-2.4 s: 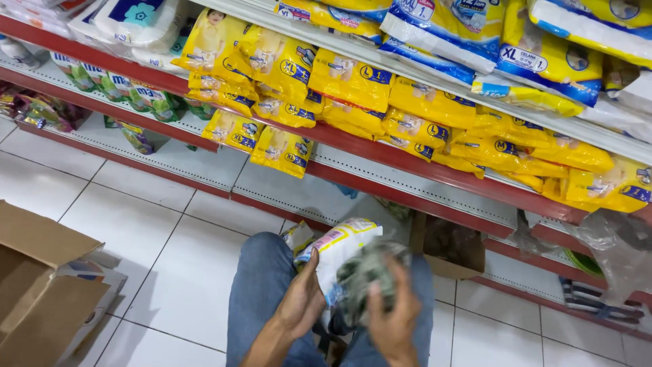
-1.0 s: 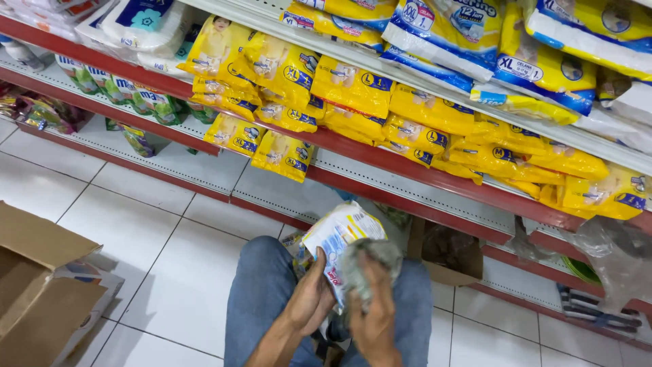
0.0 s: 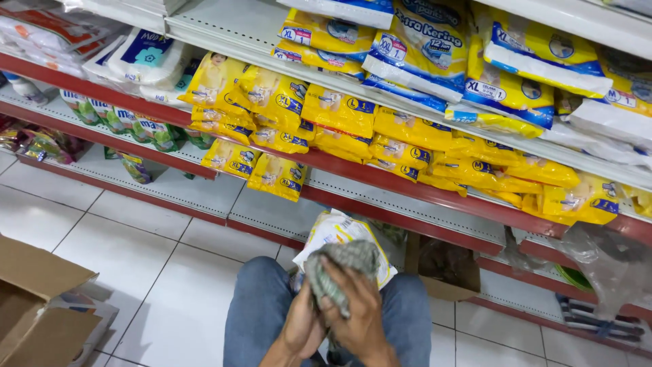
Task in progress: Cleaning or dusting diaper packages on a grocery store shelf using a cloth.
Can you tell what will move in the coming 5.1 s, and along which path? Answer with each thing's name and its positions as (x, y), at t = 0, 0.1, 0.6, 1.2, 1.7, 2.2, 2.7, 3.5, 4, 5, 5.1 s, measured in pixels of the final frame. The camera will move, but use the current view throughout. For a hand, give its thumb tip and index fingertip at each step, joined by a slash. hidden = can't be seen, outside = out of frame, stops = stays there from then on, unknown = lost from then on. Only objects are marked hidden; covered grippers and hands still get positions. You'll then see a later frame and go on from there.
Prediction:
green checkered cloth: (341, 267) (364, 261) (392, 275) (344, 275) (383, 292) (335, 288) (358, 257) (389, 286) (340, 283) (365, 286) (369, 278)
yellow and white MamyPoko diaper pack strip: (343, 245) (324, 264) (341, 264) (339, 255) (327, 280) (356, 268) (327, 292) (336, 279) (347, 260) (323, 286) (328, 289)
left hand: (308, 272)/(338, 265) (295, 265)/(328, 252) (314, 281)/(342, 274) (287, 269)/(339, 259) (274, 255)/(331, 258) (313, 275)/(339, 269) (307, 274)/(340, 266) (291, 269)/(328, 258) (307, 277)/(342, 269) (312, 307)/(329, 279) (305, 286)/(326, 271)
right hand: (319, 302)/(323, 266) (347, 275)/(353, 242) (390, 255)/(392, 240) (328, 300)/(335, 263) (371, 283)/(374, 263) (336, 312)/(347, 280) (337, 284)/(344, 254) (376, 276)/(378, 258) (317, 324)/(326, 280) (362, 266)/(357, 252) (360, 262)/(357, 248)

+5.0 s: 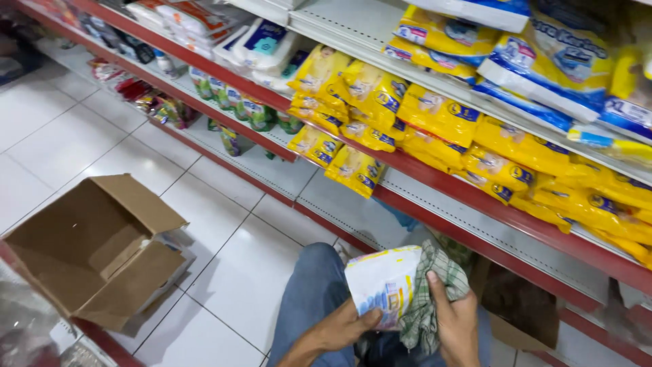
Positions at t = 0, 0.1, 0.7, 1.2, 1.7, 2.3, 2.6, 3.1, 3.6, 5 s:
green checkered cloth: (430, 298) (436, 290) (385, 275) (387, 274) (461, 262) (424, 259) (401, 273) hidden hidden (445, 279)
yellow and white MamyPoko diaper pack strip: (385, 285) (390, 290) (385, 250) (371, 248) (407, 274) (383, 260) (390, 248) (397, 263) (397, 267) (388, 290)
left hand: (372, 303)/(390, 280) (368, 281)/(389, 271) (356, 265)/(385, 261) (358, 261)/(385, 255) (372, 269)/(398, 259) (367, 258)/(400, 242) (363, 261)/(397, 255) (363, 254)/(393, 251) (372, 258)/(402, 254) (355, 275)/(384, 272)
right hand: (430, 276)/(426, 261) (429, 271)/(428, 256) (368, 292)/(377, 257) (374, 289)/(388, 254) (416, 275)/(422, 250) (401, 271)/(417, 241) (378, 295)/(387, 263) unknown

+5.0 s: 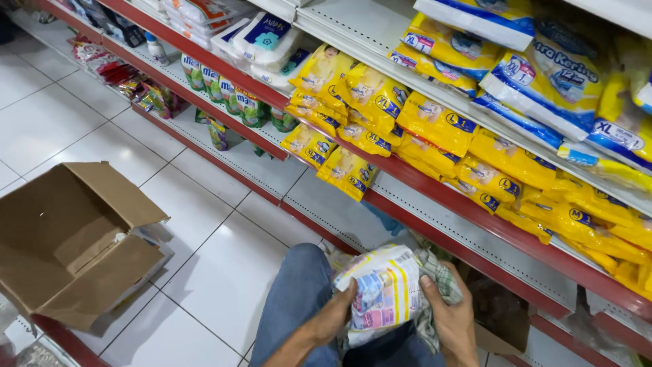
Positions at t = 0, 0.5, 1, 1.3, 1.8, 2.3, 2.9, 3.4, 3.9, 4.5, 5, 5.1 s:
green checkered cloth: (436, 285) (376, 273) (374, 282) (421, 294) (447, 290) (398, 279) (408, 274) (445, 290) (424, 270) (443, 315) (449, 309) (377, 304)
yellow and white MamyPoko diaper pack strip: (380, 294) (377, 250) (385, 254) (373, 280) (394, 271) (404, 254) (382, 280) (390, 297) (387, 281) (379, 282) (391, 292) (411, 278)
left hand: (348, 277)/(376, 276) (342, 261)/(381, 262) (340, 259)/(381, 261) (335, 256)/(379, 263) (377, 289)/(389, 283) (357, 270)/(387, 269) (351, 263)/(387, 264) (372, 300)/(386, 292) (333, 269)/(384, 270) (318, 241)/(369, 249) (351, 265)/(398, 281) (347, 266)/(393, 279)
right hand: (422, 279)/(425, 265) (353, 293)/(363, 262) (349, 306)/(357, 274) (404, 281)/(416, 259) (441, 276)/(444, 262) (375, 298)/(392, 261) (384, 297)/(403, 266) (427, 287)/(438, 272) (395, 285)/(409, 254) (425, 302)/(430, 280) (423, 323)/(433, 297) (365, 340)/(384, 296)

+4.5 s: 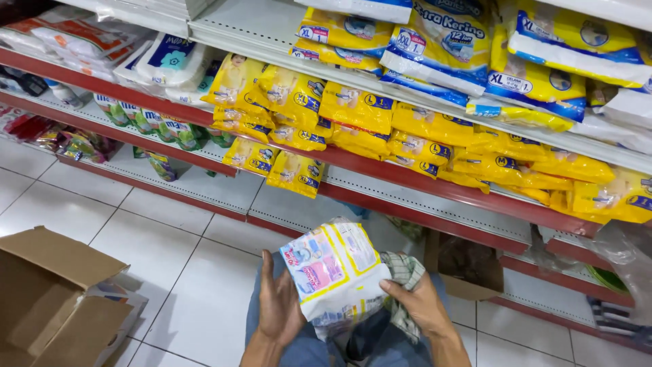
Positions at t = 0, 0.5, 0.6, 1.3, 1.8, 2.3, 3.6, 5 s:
green checkered cloth: (403, 285) (404, 277) (340, 293) (387, 285) (350, 284) (322, 285) (360, 254) (383, 285)
yellow and white MamyPoko diaper pack strip: (336, 275) (349, 280) (365, 262) (336, 284) (351, 251) (340, 247) (340, 300) (337, 264)
left hand: (264, 255)/(320, 247) (304, 268)/(355, 268) (301, 270)/(351, 267) (277, 259)/(336, 255) (308, 259)/(348, 253) (292, 267)/(342, 259) (298, 276)/(344, 266) (294, 262)/(329, 254)
right hand: (384, 280)/(385, 257) (381, 301)/(386, 273) (330, 336)/(340, 288) (373, 278)/(381, 256) (336, 310)/(350, 278) (326, 313)/(332, 268) (342, 283)/(346, 254) (350, 316)/(358, 284)

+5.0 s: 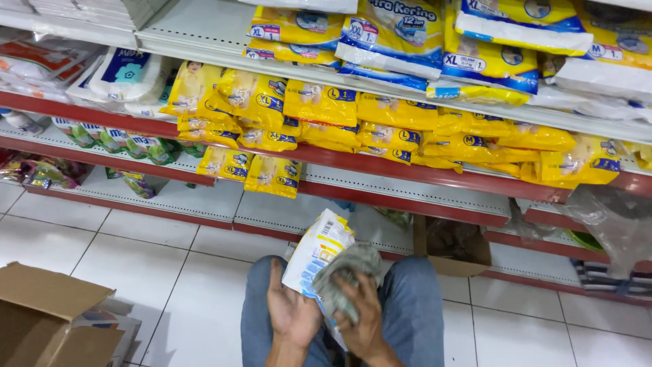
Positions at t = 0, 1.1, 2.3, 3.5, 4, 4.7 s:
green checkered cloth: (346, 277) (430, 335) stops
yellow and white MamyPoko diaper pack strip: (319, 260) (367, 309) (403, 242) (328, 261) (347, 273) (363, 303)
left hand: (275, 263)/(310, 251) (319, 262)/(353, 263) (333, 303)/(330, 273) (306, 279)/(313, 262) (291, 264)/(300, 272) (327, 303)/(319, 307)
right hand: (334, 309)/(340, 277) (394, 297)/(397, 266) (445, 228)/(438, 219) (367, 278)/(374, 257) (383, 253)/(381, 251) (414, 269)/(408, 261)

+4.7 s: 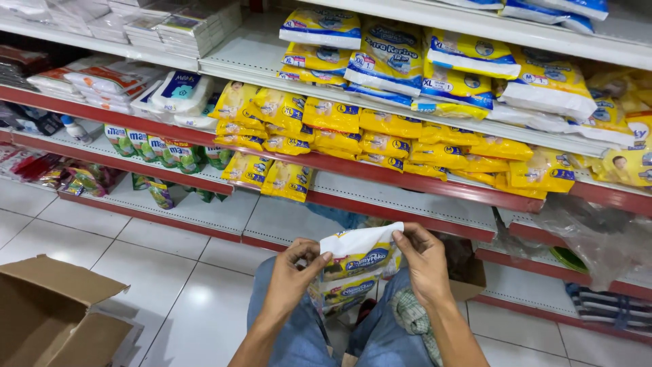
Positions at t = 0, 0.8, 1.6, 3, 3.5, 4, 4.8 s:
yellow and white MamyPoko diaper pack strip: (357, 260) (355, 270) (361, 280) (347, 295) (333, 285) (371, 277) (363, 238)
left hand: (329, 257)/(323, 263) (321, 260)/(321, 250) (339, 269)/(340, 254) (302, 262)/(336, 268) (317, 275)/(325, 265) (345, 324)/(358, 302) (341, 250)/(334, 225)
right hand: (396, 235)/(392, 230) (394, 254)/(395, 238) (396, 253)/(395, 248) (371, 315)/(361, 309) (405, 274)/(396, 263) (409, 289)/(406, 264) (369, 247)/(401, 179)

